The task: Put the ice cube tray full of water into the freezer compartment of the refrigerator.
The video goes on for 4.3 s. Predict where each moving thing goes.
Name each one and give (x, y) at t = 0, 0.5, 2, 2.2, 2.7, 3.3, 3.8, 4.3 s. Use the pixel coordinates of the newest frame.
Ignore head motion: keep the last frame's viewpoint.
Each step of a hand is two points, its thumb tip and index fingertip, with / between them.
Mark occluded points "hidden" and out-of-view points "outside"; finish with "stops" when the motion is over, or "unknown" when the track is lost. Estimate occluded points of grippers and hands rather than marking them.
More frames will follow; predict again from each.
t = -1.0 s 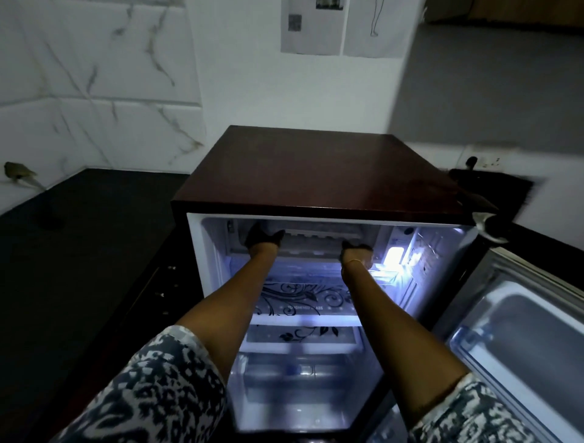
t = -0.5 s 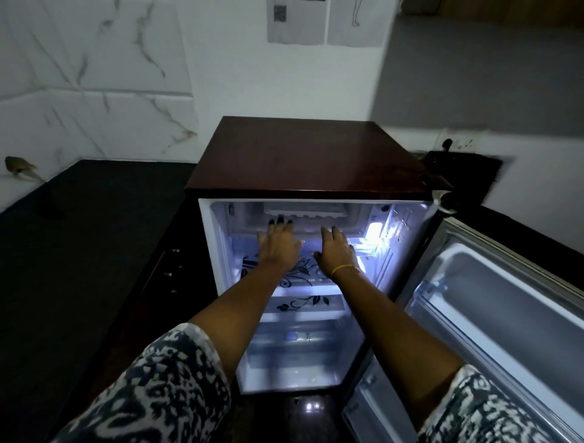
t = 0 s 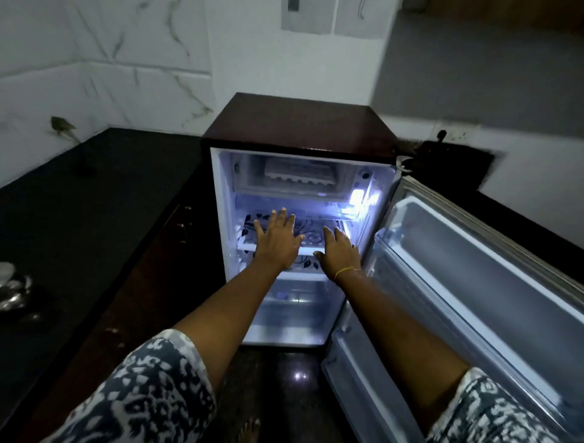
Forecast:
maroon refrigerator door: (447, 315) (447, 315) (547, 413) (548, 425) outside (415, 406) (330, 311) (316, 251)
left hand: (301, 235)/(289, 213) (303, 278)/(291, 249) outside/(554, 301) outside/(556, 293) (534, 341)/(506, 311) (344, 299)/(328, 257) (255, 229)/(242, 194) (229, 177)/(222, 150)
right hand: (317, 253)/(328, 227) (315, 293)/(331, 264) outside outside (573, 342)/(539, 309) (378, 299)/(363, 255) (283, 226)/(281, 189) (257, 181)/(259, 157)

